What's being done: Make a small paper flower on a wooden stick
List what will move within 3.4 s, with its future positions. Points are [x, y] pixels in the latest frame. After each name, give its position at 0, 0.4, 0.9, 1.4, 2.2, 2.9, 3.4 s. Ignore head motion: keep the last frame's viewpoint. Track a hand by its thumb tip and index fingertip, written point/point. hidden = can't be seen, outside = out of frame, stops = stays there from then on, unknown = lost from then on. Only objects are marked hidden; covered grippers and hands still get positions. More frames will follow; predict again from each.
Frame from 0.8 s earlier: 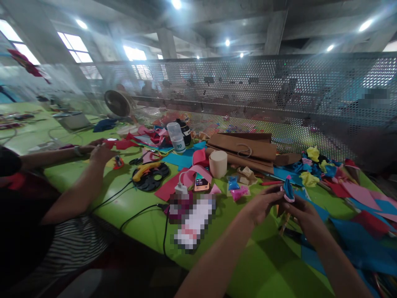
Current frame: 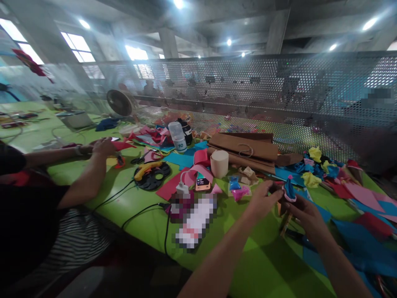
left hand: [283, 191]/[279, 195] [284, 191]/[280, 197] [283, 190]/[282, 195] [288, 195]/[286, 189] [292, 202]/[293, 195] [291, 201]/[285, 187] [291, 203]/[287, 188]
right hand: [283, 202]/[280, 194] [283, 203]/[280, 195] [283, 203]/[279, 194] [286, 206]/[280, 200] [289, 205]/[283, 199] [294, 197]/[297, 196] [294, 195]/[298, 194]

